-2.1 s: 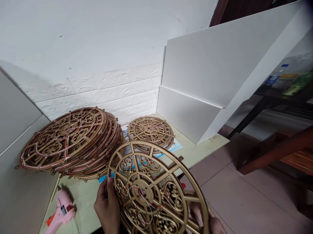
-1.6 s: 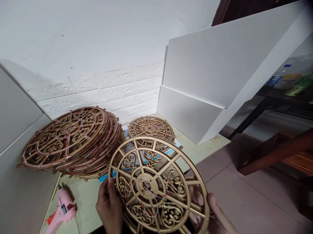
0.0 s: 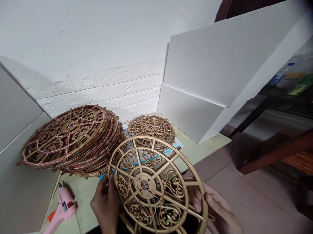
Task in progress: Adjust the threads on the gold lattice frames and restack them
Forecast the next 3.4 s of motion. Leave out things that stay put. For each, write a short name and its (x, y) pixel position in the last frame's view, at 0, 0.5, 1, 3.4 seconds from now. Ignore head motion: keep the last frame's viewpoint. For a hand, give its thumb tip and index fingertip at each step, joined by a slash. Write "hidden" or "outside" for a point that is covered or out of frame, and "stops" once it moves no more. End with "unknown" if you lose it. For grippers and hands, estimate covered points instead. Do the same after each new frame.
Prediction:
left hand: (112, 175)/(110, 174) (113, 175)/(108, 173) (110, 176)/(104, 173) (112, 186)/(105, 178)
right hand: (205, 191)/(197, 201) (202, 185)/(196, 193) (201, 179)/(195, 187) (193, 180)/(191, 178)

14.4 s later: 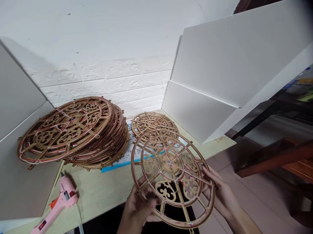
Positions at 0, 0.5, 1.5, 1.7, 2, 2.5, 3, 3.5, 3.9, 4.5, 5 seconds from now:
gold lattice frame with threads: (171, 169) (176, 156) (182, 157) (183, 157) (183, 157) (177, 158) stops
left hand: (154, 198)/(146, 175) (106, 168)/(103, 177) (108, 168)/(106, 175) (108, 167)/(108, 173) (109, 168)/(106, 173) (113, 180)/(93, 168) (120, 171)/(100, 160) (116, 175)/(93, 167) (115, 172)/(90, 166) (117, 175)/(98, 165) (96, 180)/(98, 169)
right hand: (199, 170)/(194, 161) (203, 163)/(199, 159) (212, 167)/(209, 161) (211, 167)/(208, 159) (211, 167)/(207, 160) (205, 166)/(203, 161) (201, 166)/(196, 158) (202, 167)/(198, 159) (203, 167)/(201, 163) (202, 164)/(199, 159) (203, 168)/(201, 161)

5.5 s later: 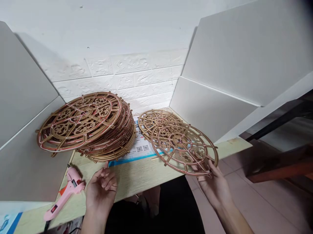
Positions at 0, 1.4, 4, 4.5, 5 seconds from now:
gold lattice frame with threads: (182, 144) (169, 161) hidden (178, 191) (179, 196)
left hand: (104, 170)/(105, 162) (135, 171)/(136, 166) unknown
right hand: (206, 158)/(203, 154) (227, 156)/(233, 153) (197, 130)/(191, 140) (150, 146)/(152, 154) (197, 121)/(192, 139)

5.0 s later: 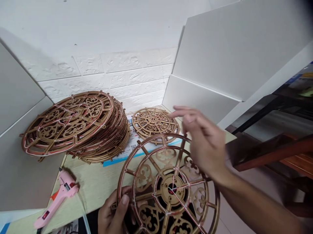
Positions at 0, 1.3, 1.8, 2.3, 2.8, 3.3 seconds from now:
gold lattice frame with threads: (171, 190) (152, 166) (152, 165) (155, 149) (152, 138) (159, 136)
left hand: (127, 192)/(128, 188) (118, 177)/(113, 174) (116, 177)/(114, 174) (119, 173)/(119, 164) (128, 172)/(120, 160) (140, 178)/(129, 159)

